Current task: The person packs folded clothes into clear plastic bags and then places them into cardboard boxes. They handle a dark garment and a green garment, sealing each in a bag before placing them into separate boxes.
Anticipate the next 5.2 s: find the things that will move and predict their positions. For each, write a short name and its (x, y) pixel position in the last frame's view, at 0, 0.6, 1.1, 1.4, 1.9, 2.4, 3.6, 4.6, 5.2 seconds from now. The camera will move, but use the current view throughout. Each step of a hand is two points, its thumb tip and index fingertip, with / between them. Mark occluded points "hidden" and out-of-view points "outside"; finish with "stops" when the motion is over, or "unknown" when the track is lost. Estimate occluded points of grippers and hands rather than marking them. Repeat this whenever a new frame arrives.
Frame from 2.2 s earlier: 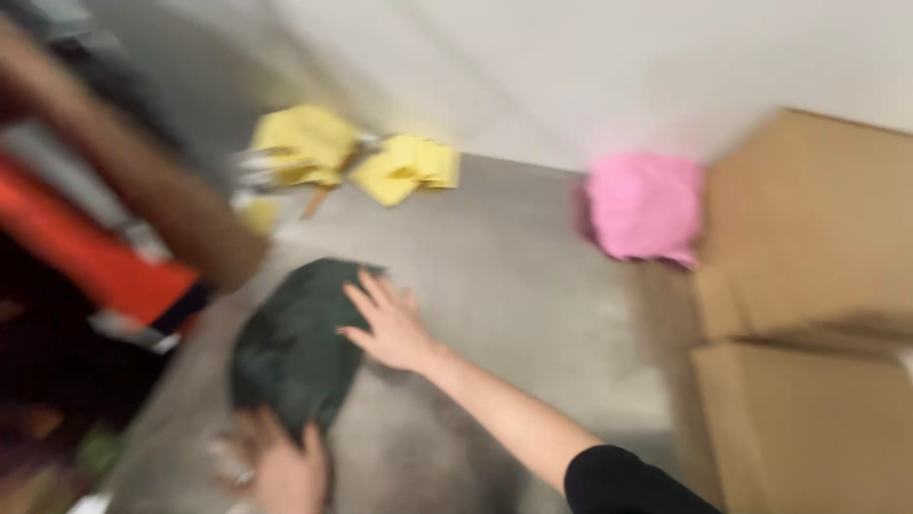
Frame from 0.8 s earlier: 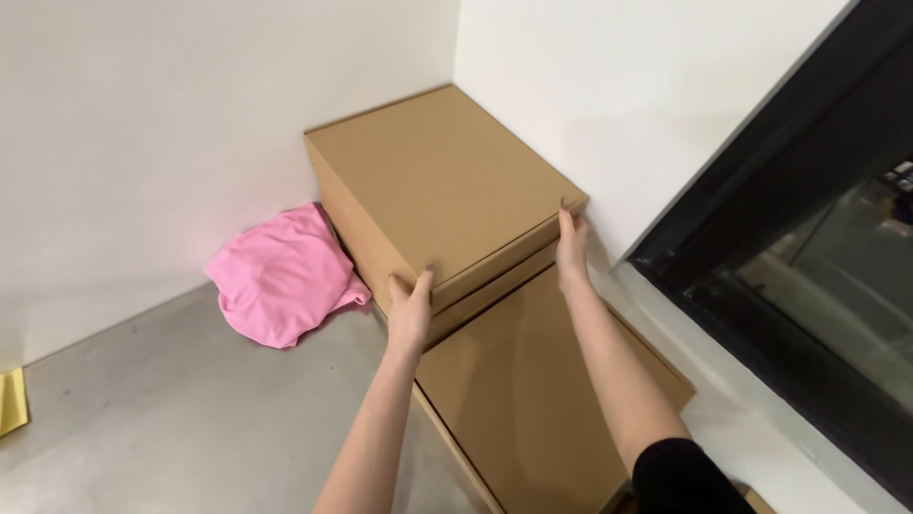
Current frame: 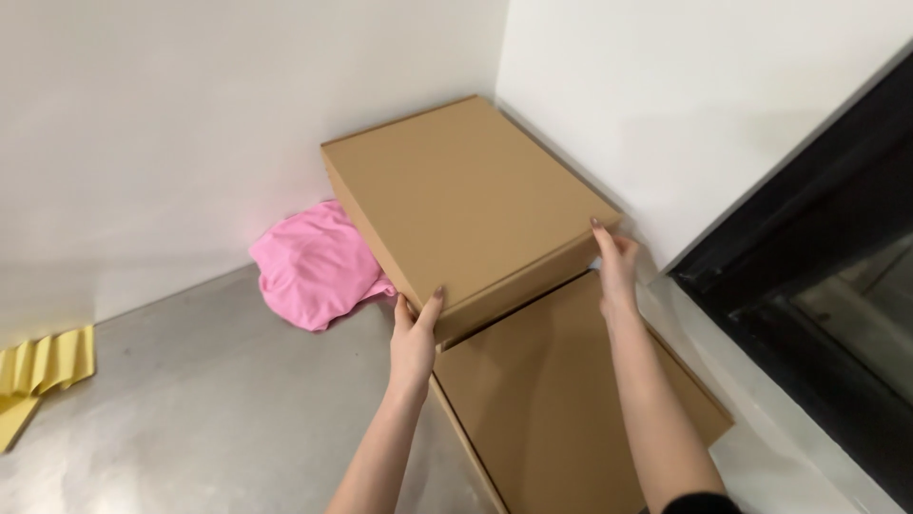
flat cardboard mailer box: (464, 207) (297, 323) (168, 496) (179, 487) (195, 477) (232, 453) (220, 443) (236, 453) (209, 456)
left hand: (450, 276)/(405, 286) (210, 510)/(224, 452) outside outside outside outside outside outside outside
right hand: (594, 218)/(613, 235) (454, 342)/(470, 345) (296, 431)/(317, 401) (292, 432)/(315, 394) outside/(308, 487) (291, 453)/(338, 412) (269, 508)/(324, 475) outside/(299, 507) (256, 348)/(235, 326)

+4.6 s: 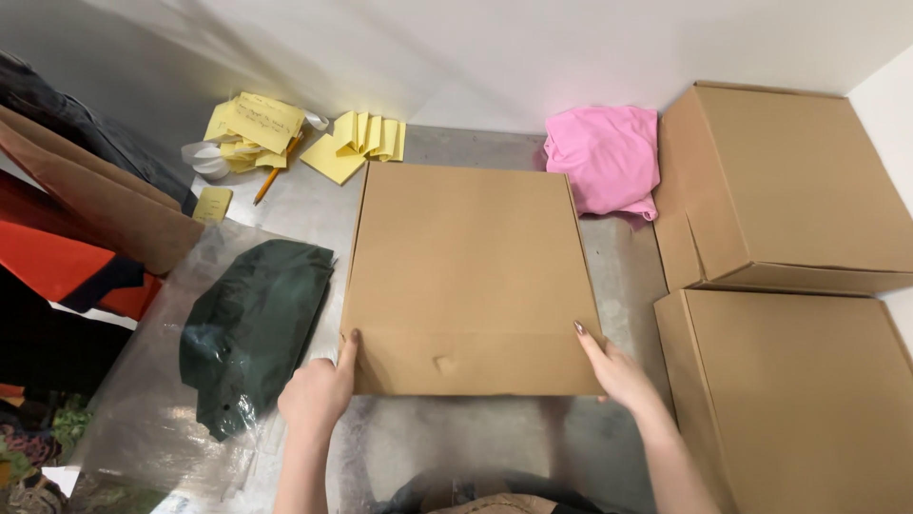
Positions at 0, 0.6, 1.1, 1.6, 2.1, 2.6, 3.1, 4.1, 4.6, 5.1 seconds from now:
flat cardboard mailer box: (468, 274) (468, 264) (483, 199) (482, 178) (506, 166) stops
dark green garment in a clear bag: (253, 331) (253, 331) (253, 331) (253, 331) (253, 331) (242, 324) (257, 325) (471, 250) stops
left hand: (355, 331)/(341, 387) (320, 171)/(317, 178) (369, 89)/(274, 50) (394, 111)/(354, 88) (313, 233)/(304, 222) (203, 411)/(172, 429) (195, 393)/(210, 401) (378, 229)/(385, 244) (396, 233)/(373, 216) (445, 257)/(425, 227)
right hand: (577, 324)/(580, 330) (757, 179)/(656, 162) (593, 105)/(696, 69) (553, 130)/(613, 96) (484, 158)/(489, 122) (258, 256)/(269, 215) (269, 254)/(292, 247) (589, 226)/(594, 239) (538, 247)/(551, 236) (495, 265)/(511, 239)

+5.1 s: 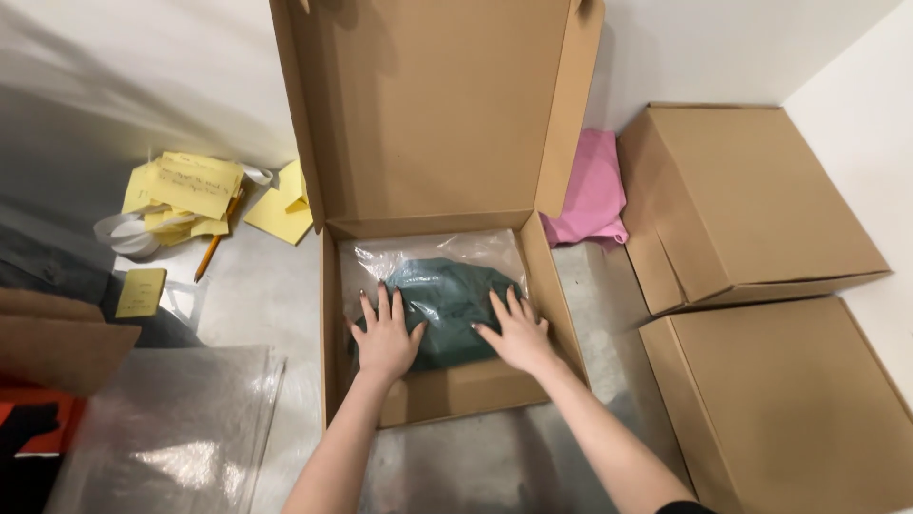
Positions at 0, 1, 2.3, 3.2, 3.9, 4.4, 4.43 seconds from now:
flat cardboard mailer box: (435, 214) (449, 221) (477, 391) outside (609, 417) (627, 381) (624, 378)
left hand: (422, 325)/(396, 293) (314, 223)/(319, 228) outside/(350, 438) (278, 363)/(277, 298) (263, 259)/(258, 301) (280, 240)/(289, 252) (280, 239)/(289, 251)
right hand: (477, 326)/(490, 293) (556, 206)/(559, 230) (608, 448)/(585, 393) (697, 294)/(650, 261) (686, 211)/(651, 213) (686, 213)/(663, 223) (686, 212)/(664, 223)

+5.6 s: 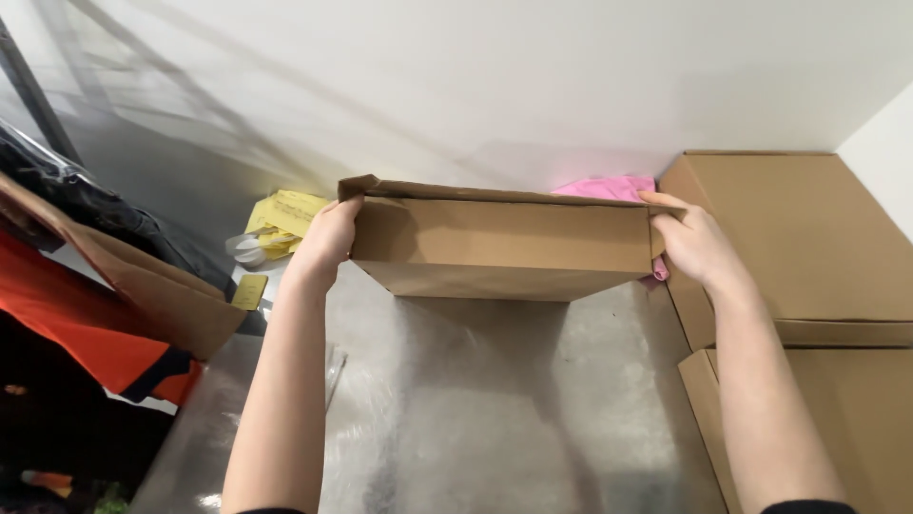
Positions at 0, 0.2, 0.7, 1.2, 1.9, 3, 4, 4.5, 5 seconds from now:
flat cardboard mailer box: (499, 243) (500, 240) (496, 243) (488, 245) (485, 356) (484, 361) (652, 445) (882, 512) outside
left hand: (360, 195)/(364, 203) (367, 187)/(367, 199) (338, 181)/(366, 186) (376, 242)/(339, 210) (369, 418)/(352, 393) (405, 397)/(352, 370) outside/(531, 478) outside/(738, 504) outside/(776, 465)
right hand: (658, 220)/(635, 197) (649, 227)/(629, 201) (663, 204)/(635, 190) (605, 248)/(641, 196) (607, 389)/(627, 357) (576, 395)/(633, 372) outside/(880, 490) outside outside

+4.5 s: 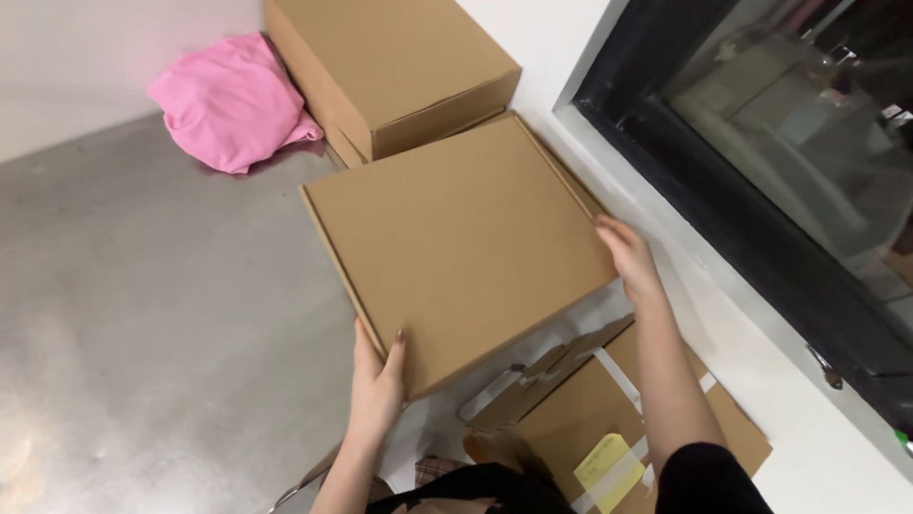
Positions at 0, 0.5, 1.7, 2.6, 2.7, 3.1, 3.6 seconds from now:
flat cardboard mailer box: (464, 250) (498, 198) (334, 240) stops
left hand: (398, 335)/(364, 310) (461, 267)/(409, 259) outside outside outside outside (29, 456)/(40, 459)
right hand: (601, 229)/(598, 216) (564, 210)/(596, 193) (30, 472)/(15, 441) (0, 475)/outside outside outside/(17, 432) (10, 410)/(20, 410)

